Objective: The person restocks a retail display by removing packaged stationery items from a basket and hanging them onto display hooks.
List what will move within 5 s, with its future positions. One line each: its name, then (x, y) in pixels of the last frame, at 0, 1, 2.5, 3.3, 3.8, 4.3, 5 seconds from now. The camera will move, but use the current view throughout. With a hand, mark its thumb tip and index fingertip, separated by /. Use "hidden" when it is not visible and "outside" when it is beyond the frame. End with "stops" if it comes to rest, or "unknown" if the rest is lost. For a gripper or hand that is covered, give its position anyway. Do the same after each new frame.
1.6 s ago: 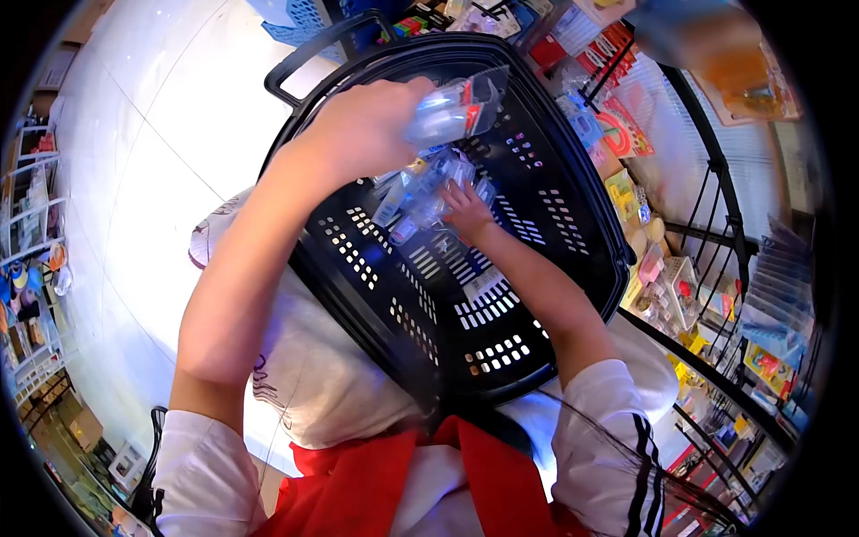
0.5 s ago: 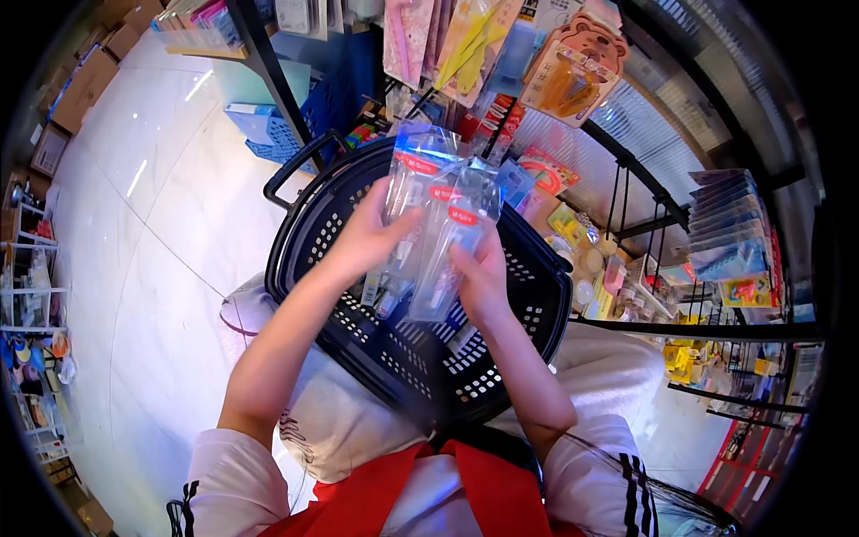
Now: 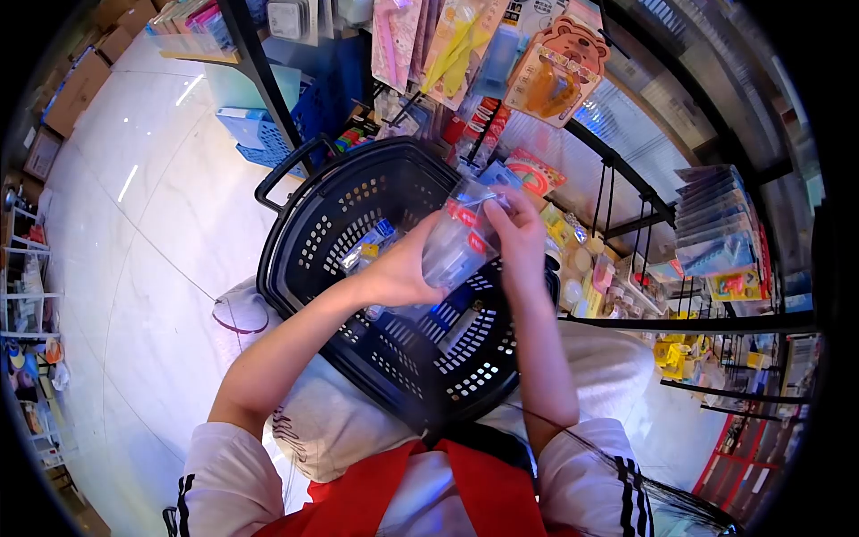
stack of clear packaged stationery cases: (459, 239) (304, 174) (397, 194) (341, 172) (340, 170) (330, 168) (378, 181)
left hand: (446, 289)/(446, 210) (303, 143)/(311, 150) (378, 232)/(375, 171) (343, 153)/(341, 146) (340, 145)/(339, 144) (325, 134)/(326, 140) (360, 180)/(383, 175)
right hand: (487, 204)/(488, 191) (392, 282)/(387, 272) (405, 182)/(400, 169) (418, 293)/(434, 282) (426, 301)/(455, 297) (398, 264)/(398, 268) (422, 163)/(405, 163)

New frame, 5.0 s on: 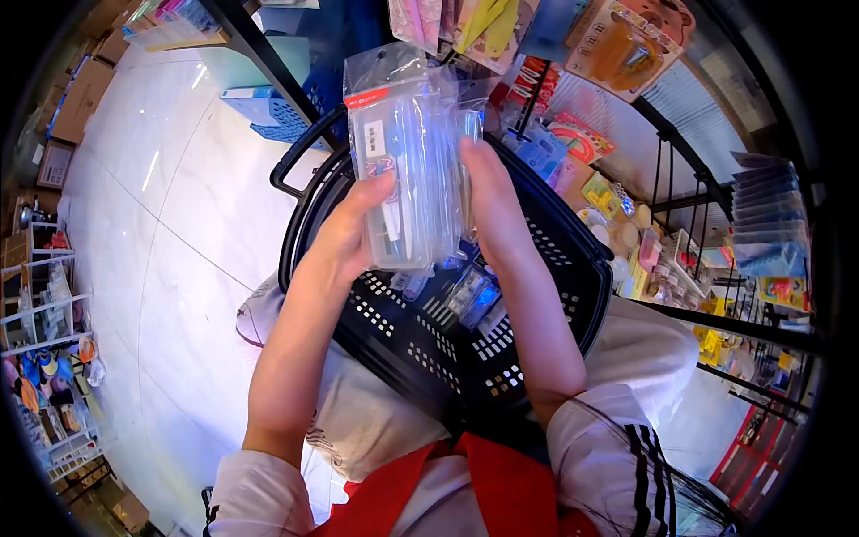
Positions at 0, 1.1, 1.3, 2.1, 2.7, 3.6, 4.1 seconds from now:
stack of clear packaged stationery cases: (409, 168) hidden hidden (242, 151) (253, 136) (244, 141) (256, 134)
right hand: (465, 142)/(442, 141) (408, 251)/(404, 242) (435, 278)/(430, 269) (421, 274)/(414, 259) (424, 304)/(407, 269) (448, 308)/(437, 293) (455, 313)/(442, 302)

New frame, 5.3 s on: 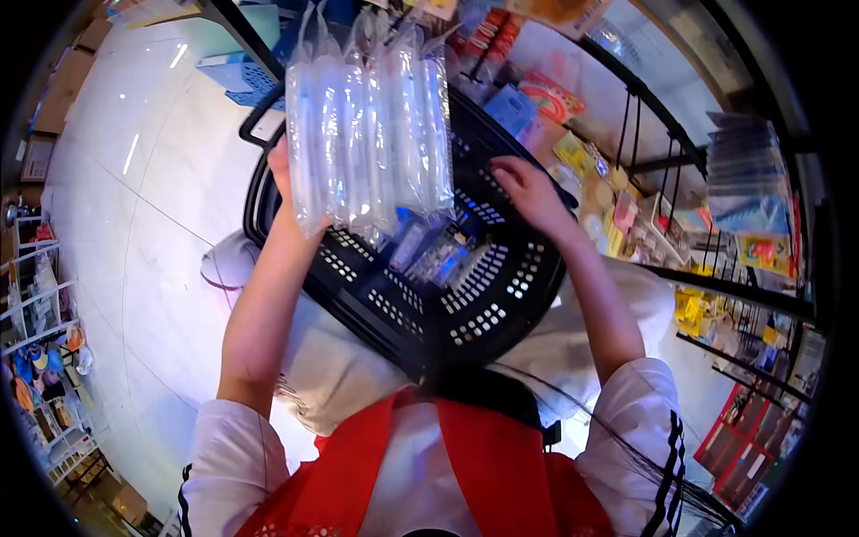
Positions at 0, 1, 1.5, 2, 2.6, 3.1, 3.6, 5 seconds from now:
stack of clear packaged stationery cases: (369, 134) (381, 165) (396, 143) (421, 156) (408, 141) (430, 154) (521, 208) (549, 211)
clear packaged case with red label: hidden hidden hidden hidden hidden (536, 186) (620, 249) (607, 130)
black plastic shopping basket: (413, 242) (408, 222) stops
left hand: (262, 141)/(321, 104) (280, 146)/(339, 123) (287, 145)/(366, 110) (336, 155)/(407, 135) (354, 143)/(417, 127) (353, 144)/(424, 110) (478, 203)/(529, 180) (521, 197)/(545, 180)
right hand: (498, 174)/(496, 164) (451, 243)/(456, 243) (517, 213)/(521, 208) (614, 115)/(612, 110) (468, 101)/(492, 102) (539, 156)/(534, 132) (619, 221)/(616, 214) (621, 118)/(614, 118)

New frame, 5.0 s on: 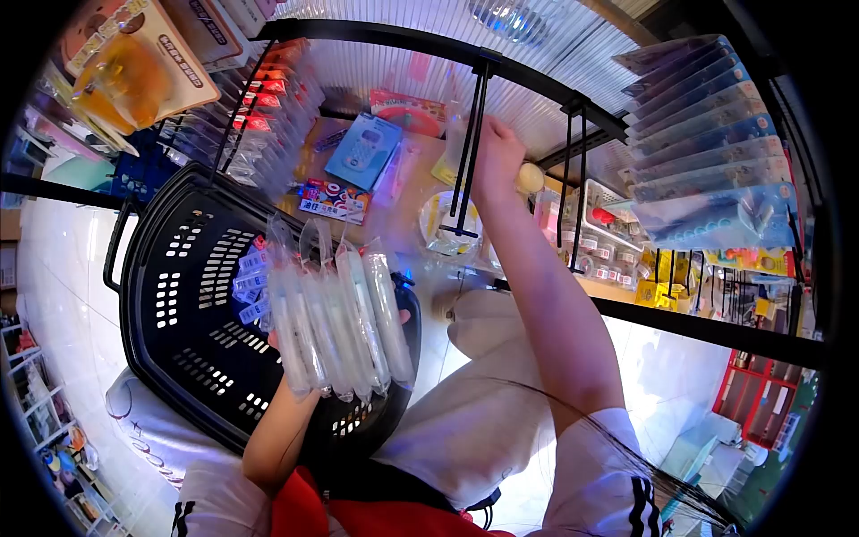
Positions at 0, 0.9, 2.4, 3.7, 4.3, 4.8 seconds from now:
stack of clear packaged stationery cases: (338, 320) (342, 345) (320, 319) (314, 316) (392, 339) (416, 333)
clear packaged case with red label: (459, 141) hidden hidden (451, 120) stops
clear packaged case with red label: hidden (396, 325) (441, 262) hidden hidden hidden
left hand: (270, 333)/(346, 266) (295, 366)/(342, 318) (269, 346)/(305, 286) (279, 347)/(321, 299) (372, 350)/(330, 290) (379, 339)/(360, 300)
right hand: (478, 116)/(471, 118) (378, 296)/(398, 276) (455, 228)/(459, 223) (501, 212)/(499, 208) (403, 368)/(384, 316) (418, 344)/(398, 315)

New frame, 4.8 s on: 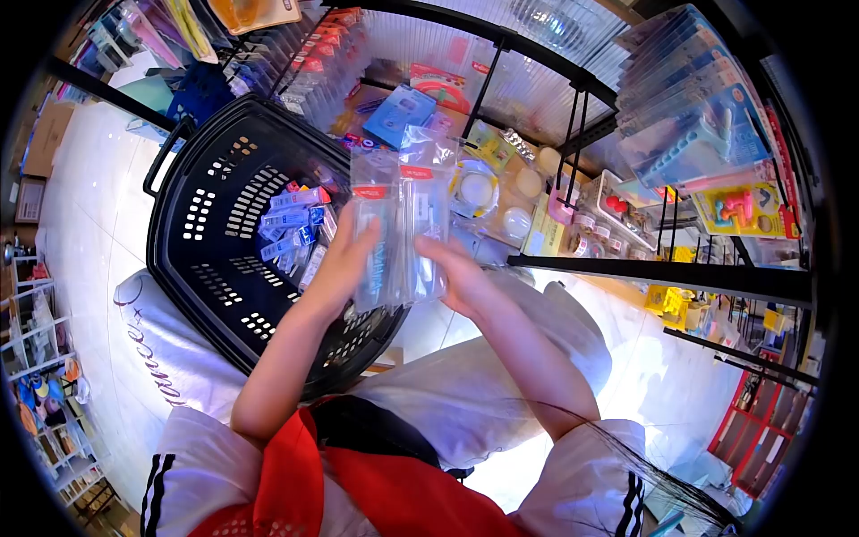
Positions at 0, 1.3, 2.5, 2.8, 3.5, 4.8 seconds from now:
stack of clear packaged stationery cases: (419, 231) (515, 227) (507, 202) (504, 193) hidden (519, 190)
clear packaged case with red label: (372, 242) (446, 202) (473, 83) hidden hidden hidden
clear packaged case with red label: hidden hidden hidden (464, 198) (456, 210) (460, 140)
left hand: (384, 224)/(375, 197) (451, 142)/(455, 141) (475, 66)/(477, 63) (468, 167)/(484, 168) (459, 154)/(461, 160) (468, 117)/(476, 116)
right hand: (418, 235)/(406, 220) (534, 218)/(505, 217) (506, 204)/(494, 198) (508, 199)/(500, 183) unknown

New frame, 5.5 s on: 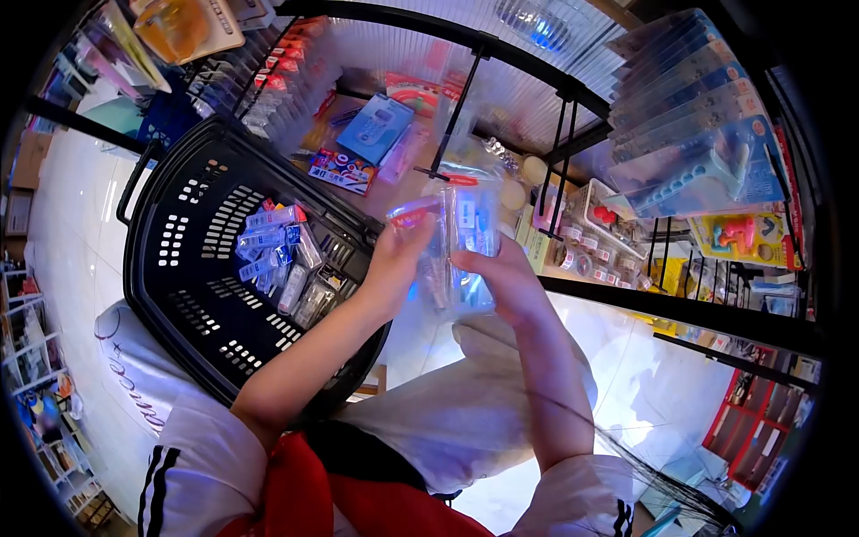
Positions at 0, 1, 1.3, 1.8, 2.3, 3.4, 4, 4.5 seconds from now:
stack of clear packaged stationery cases: (470, 239) (503, 216) (503, 215) (501, 214) (501, 213) hidden hidden hidden
clear packaged case with red label: (423, 248) (429, 221) (428, 221) (430, 214) (431, 107) (411, 95) stops
clear packaged case with red label: hidden hidden hidden hidden hidden (440, 249) (426, 215) (425, 196)
clear packaged case with red label: hidden hidden hidden hidden hidden (356, 243) (370, 213) (364, 208)
left hand: (414, 209)/(436, 208) (425, 172)/(425, 167) (425, 174)/(424, 171) (420, 161)/(426, 158) (432, 84)/(449, 87) (400, 180)/(401, 163) (415, 168)/(413, 148) (412, 161)/(408, 139)
right hand: (458, 255)/(458, 231) (482, 231)/(483, 211) (481, 232)/(482, 214) (482, 230)/(484, 216) (486, 230)/(485, 217) (436, 226)/(442, 199) (447, 186)/(452, 185) (450, 169)/(448, 167)

